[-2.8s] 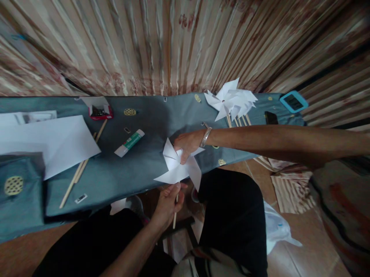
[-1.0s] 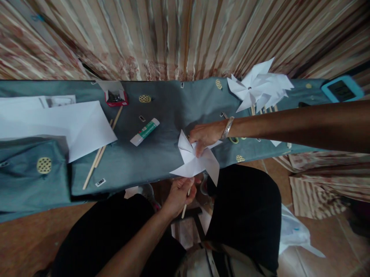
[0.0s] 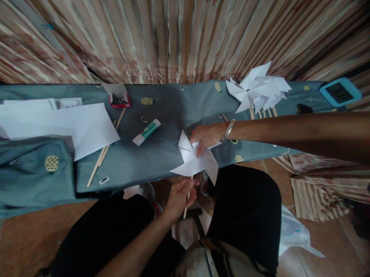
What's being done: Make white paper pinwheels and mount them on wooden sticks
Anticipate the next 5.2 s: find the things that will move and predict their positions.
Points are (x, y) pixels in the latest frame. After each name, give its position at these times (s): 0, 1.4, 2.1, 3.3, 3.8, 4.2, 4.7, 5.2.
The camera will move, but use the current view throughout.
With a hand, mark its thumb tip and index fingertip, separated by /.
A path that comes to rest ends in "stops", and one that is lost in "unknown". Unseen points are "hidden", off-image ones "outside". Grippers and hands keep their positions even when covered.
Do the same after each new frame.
white paper pinwheel on a wooden stick: (195, 157) (196, 157) (199, 156) (202, 133) (209, 131) (207, 135) (226, 161) (226, 176)
left hand: (195, 178)/(199, 186) (198, 180)/(200, 186) (203, 181)/(203, 186) (208, 162)/(203, 167) (211, 160)/(207, 164) (203, 160)/(199, 166) (195, 176)/(198, 177) (191, 181)/(193, 178)
right hand: (198, 157)/(199, 153) (198, 157)/(199, 154) (213, 132)/(212, 131) (226, 134)/(214, 144) (229, 125)/(214, 140) (229, 137)/(237, 114) (226, 161)/(220, 148) (232, 170)/(222, 168)

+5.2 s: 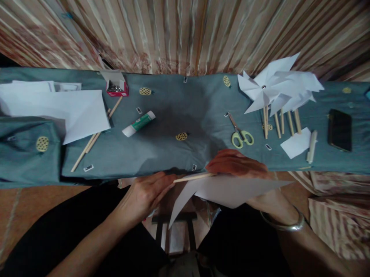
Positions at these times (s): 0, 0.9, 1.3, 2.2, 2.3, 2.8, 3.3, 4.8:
white paper pinwheel on a wooden stick: (213, 185) (199, 185) (199, 170) (185, 103) (188, 98) (194, 101) (206, 91) (202, 94)
left hand: (172, 184)/(178, 180) (167, 189)/(174, 193) (169, 184)/(164, 200) (184, 140)/(189, 150) (185, 137)/(190, 148) (190, 135)/(189, 155) (198, 136)/(195, 135) (198, 137)/(192, 137)
right hand: (220, 180)/(207, 175) (207, 181)/(204, 184) (202, 175)/(197, 164) (202, 128)/(201, 133) (195, 130)/(193, 134) (186, 133)/(185, 133) (197, 120)/(197, 118) (228, 110)/(224, 115)

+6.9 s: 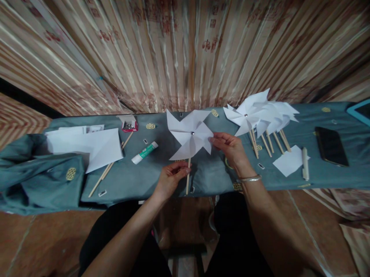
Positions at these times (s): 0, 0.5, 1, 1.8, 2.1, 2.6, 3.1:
right hand: (209, 139)/(211, 137) (205, 144)/(207, 148) (199, 152)/(201, 156) (226, 134)/(225, 139) (221, 129)/(220, 131) (213, 133)/(216, 137) (207, 140)/(211, 146)

